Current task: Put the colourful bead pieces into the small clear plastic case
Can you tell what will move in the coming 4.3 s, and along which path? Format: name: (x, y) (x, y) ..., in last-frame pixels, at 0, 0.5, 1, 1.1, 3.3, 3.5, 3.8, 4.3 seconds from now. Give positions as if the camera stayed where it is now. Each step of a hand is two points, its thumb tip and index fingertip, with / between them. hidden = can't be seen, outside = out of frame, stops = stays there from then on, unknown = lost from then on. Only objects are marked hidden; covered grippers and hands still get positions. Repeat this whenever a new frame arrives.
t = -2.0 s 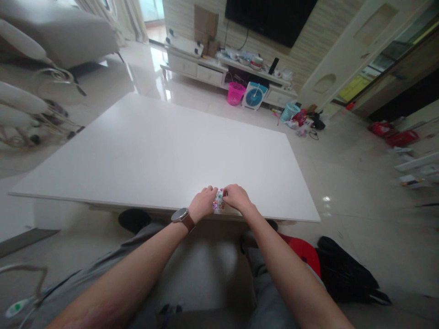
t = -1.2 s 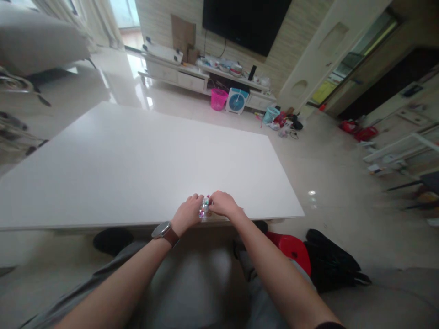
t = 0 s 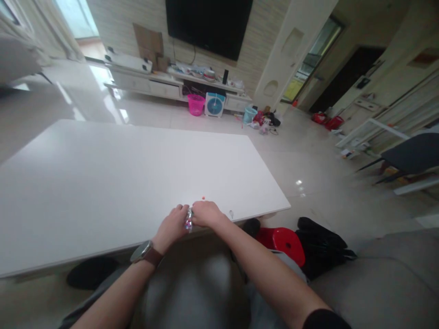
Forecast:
pink bead piece: hidden hidden hidden hidden (198, 201) (194, 205) (191, 209) hidden
right hand: (193, 218)/(194, 214) (192, 218)/(194, 214) (192, 220)/(194, 215) (192, 219)/(193, 215) (200, 204)/(197, 204) (194, 209)/(193, 209) (195, 213)/(190, 215) (199, 210)/(194, 210)

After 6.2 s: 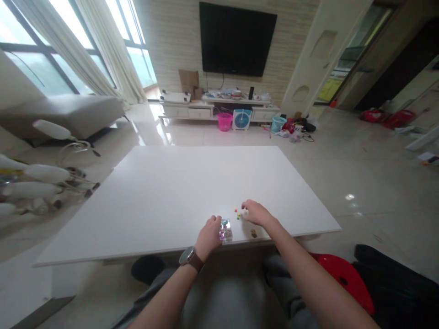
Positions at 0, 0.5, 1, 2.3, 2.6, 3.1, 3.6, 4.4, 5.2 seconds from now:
yellow-green bead piece: (239, 218) (239, 216) (235, 213) (229, 220) (229, 221) (228, 221) (228, 221) hidden hidden
right hand: (245, 216)/(241, 210) (244, 220)/(239, 214) (235, 217)/(232, 216) (231, 226)/(230, 227) (232, 224)/(229, 225) (233, 225)/(231, 224) (233, 225)/(232, 225) (229, 220)/(227, 219) (231, 222)/(230, 223)

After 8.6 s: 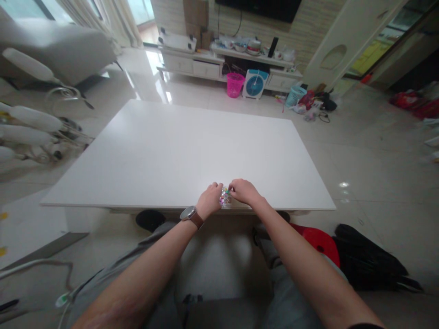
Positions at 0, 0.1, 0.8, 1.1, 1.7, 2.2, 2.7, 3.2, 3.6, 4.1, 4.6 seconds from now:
right hand: (232, 191)/(229, 192) (232, 191)/(230, 192) (231, 191)/(230, 192) (231, 191)/(231, 193) (231, 192)/(229, 192) (230, 192)/(229, 194) (241, 182)/(238, 180) (241, 186)/(237, 188) (238, 186)/(235, 188) (238, 186)/(237, 187) (234, 186)/(232, 187)

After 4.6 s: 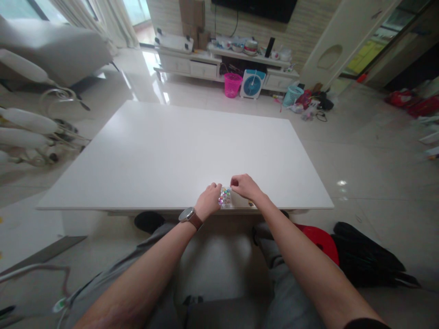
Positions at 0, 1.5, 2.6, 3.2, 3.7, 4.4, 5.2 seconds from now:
small clear plastic case: (225, 197) (224, 198) (226, 198) (225, 198) (237, 192) (233, 199) (227, 193)
clear plastic lid: hidden hidden hidden hidden (220, 196) (229, 182) (227, 191)
left hand: (217, 201)/(222, 193) (220, 201)/(223, 194) (220, 201)/(223, 194) (220, 201)/(223, 192) (211, 201)/(216, 191) (233, 194)/(232, 178) (211, 192)/(217, 179)
right hand: (233, 186)/(231, 187) (230, 191)/(229, 190) (234, 188)/(232, 189) (227, 202)/(223, 190) (242, 197)/(239, 187) (228, 192)/(227, 169) (229, 200)/(222, 186)

